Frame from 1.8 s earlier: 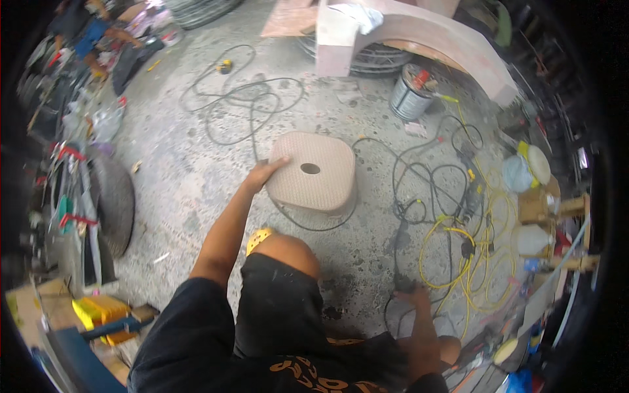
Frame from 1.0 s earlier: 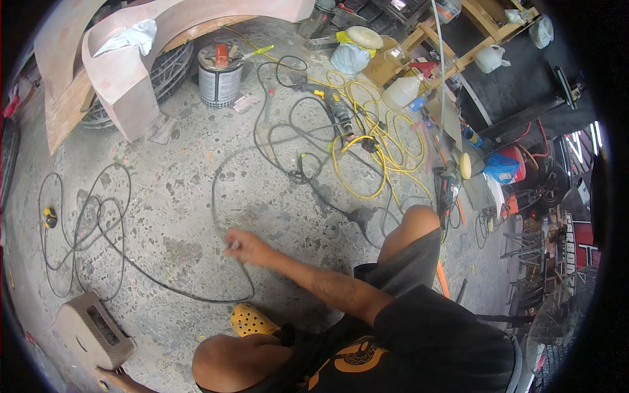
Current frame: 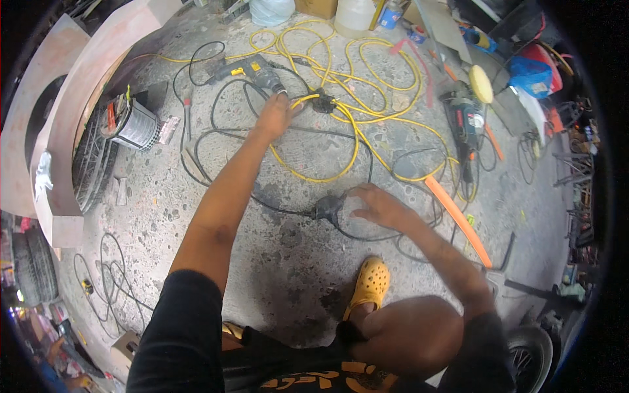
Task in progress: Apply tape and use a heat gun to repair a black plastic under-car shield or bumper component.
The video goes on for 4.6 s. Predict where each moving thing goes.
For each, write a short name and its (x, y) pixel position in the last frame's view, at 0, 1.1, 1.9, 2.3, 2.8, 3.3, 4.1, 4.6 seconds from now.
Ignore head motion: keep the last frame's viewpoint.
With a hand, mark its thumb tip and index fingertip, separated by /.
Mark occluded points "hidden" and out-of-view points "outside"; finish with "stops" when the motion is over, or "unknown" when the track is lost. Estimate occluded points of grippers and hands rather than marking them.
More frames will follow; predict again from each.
black extension cord with yellow socket: (110, 285) (110, 285) (191, 143) (237, 157) (304, 196) (301, 195) (312, 211) (342, 209)
black multi-outlet power socket: (330, 207) (329, 217) (358, 210) (354, 201) (353, 187) (350, 191) (352, 196) (366, 198)
left hand: (285, 110)/(279, 102) (311, 232)/(307, 214) (212, 149)/(211, 150) (259, 159)/(259, 171) (312, 190)/(310, 191) (316, 195)/(313, 194) (320, 212)/(310, 214) (348, 214)/(339, 209)
right hand: (347, 218)/(344, 198) (336, 228)/(335, 202) (362, 222)/(356, 202) (364, 214)/(351, 193) (363, 186)/(348, 179) (356, 185)/(345, 183) (361, 203)/(349, 193) (373, 197)/(363, 187)

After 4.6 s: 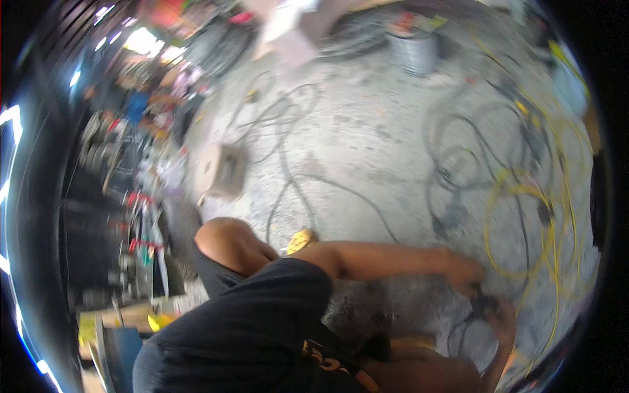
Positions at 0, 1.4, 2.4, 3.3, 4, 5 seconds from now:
black extension cord with yellow socket: (470, 291) (212, 83) (198, 110) (94, 116) (103, 134) (142, 158)
left hand: (468, 300)/(467, 288) (189, 141)/(192, 140) (203, 117)/(207, 122) (102, 127)/(106, 126) (105, 133)/(109, 133) (137, 153)/(140, 152)
right hand: (487, 313)/(492, 298) (166, 95)/(174, 96) (172, 73)/(175, 75) (187, 25)/(193, 25) (130, 106)/(135, 106) (137, 136)/(143, 136)

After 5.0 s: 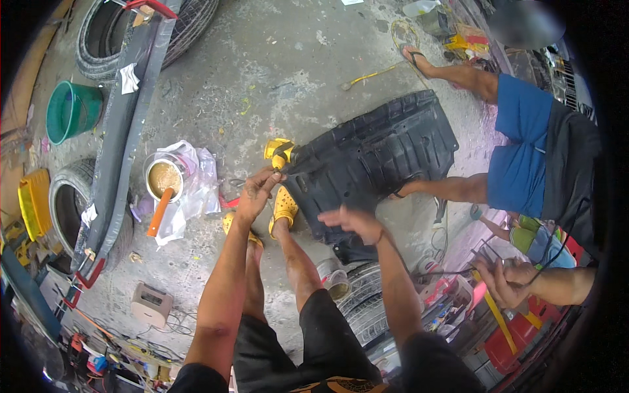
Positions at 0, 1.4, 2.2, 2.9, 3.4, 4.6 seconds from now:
black extension cord with yellow socket: (279, 152) (256, 219) (248, 246) (215, 255) (224, 256) (252, 171)
thin black tool cord with plug: (432, 272) (296, 232) (304, 228) (319, 210) (300, 207) (305, 111)
left hand: (285, 174)/(289, 176) (277, 263)/(278, 253) (245, 291)/(244, 284) (220, 277)/(217, 234) (233, 277)/(222, 243) (260, 176)/(250, 172)
right hand: (352, 199)/(332, 210) (303, 270)/(305, 245) (297, 248)/(285, 240) (318, 236)/(305, 215) (274, 257)/(275, 240) (290, 237)/(306, 214)

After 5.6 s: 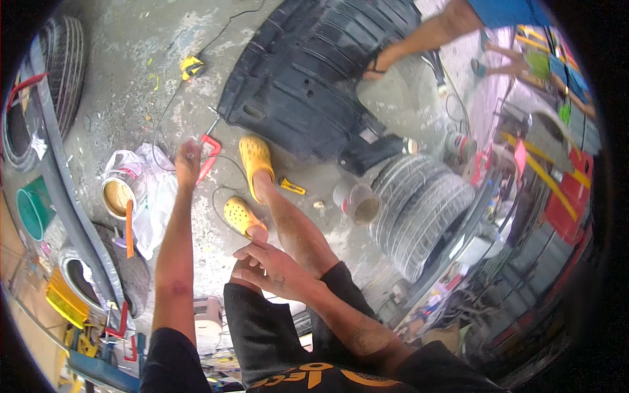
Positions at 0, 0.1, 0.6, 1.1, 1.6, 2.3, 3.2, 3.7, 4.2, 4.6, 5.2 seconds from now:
left hand: (198, 146)/(192, 143) (211, 184)/(208, 181) (260, 239)/(258, 238) (324, 163)/(309, 156) (329, 145)/(325, 140) (326, 136)/(321, 127) unknown
right hand: (240, 275)/(241, 257) (258, 291)/(256, 273) (355, 254)/(353, 248) (384, 132)/(391, 124) (369, 126)/(374, 105) (370, 128)/(372, 110) (368, 126)/(367, 109) (369, 128)/(369, 113) (366, 121)/(369, 109) (368, 126)/(370, 109) (364, 118)/(367, 107)

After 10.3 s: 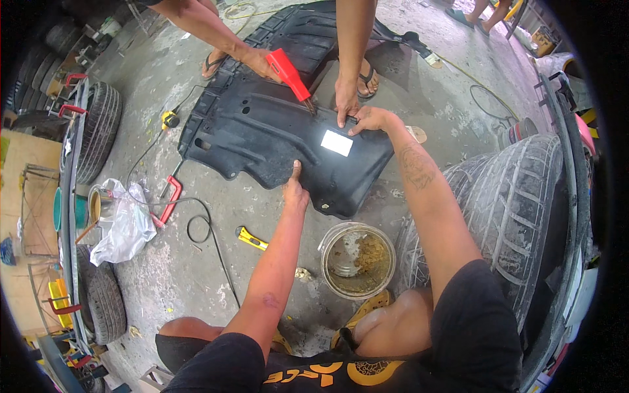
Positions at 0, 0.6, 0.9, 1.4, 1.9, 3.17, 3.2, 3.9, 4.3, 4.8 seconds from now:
right hand: (352, 136)/(358, 127) (351, 136)/(352, 120) (352, 138)/(345, 116) (352, 139)/(343, 116) (350, 139)/(338, 115) (353, 137)/(357, 120) (352, 137)/(356, 119) (354, 138)/(359, 122) (352, 134)/(359, 119) (351, 135)/(356, 115)

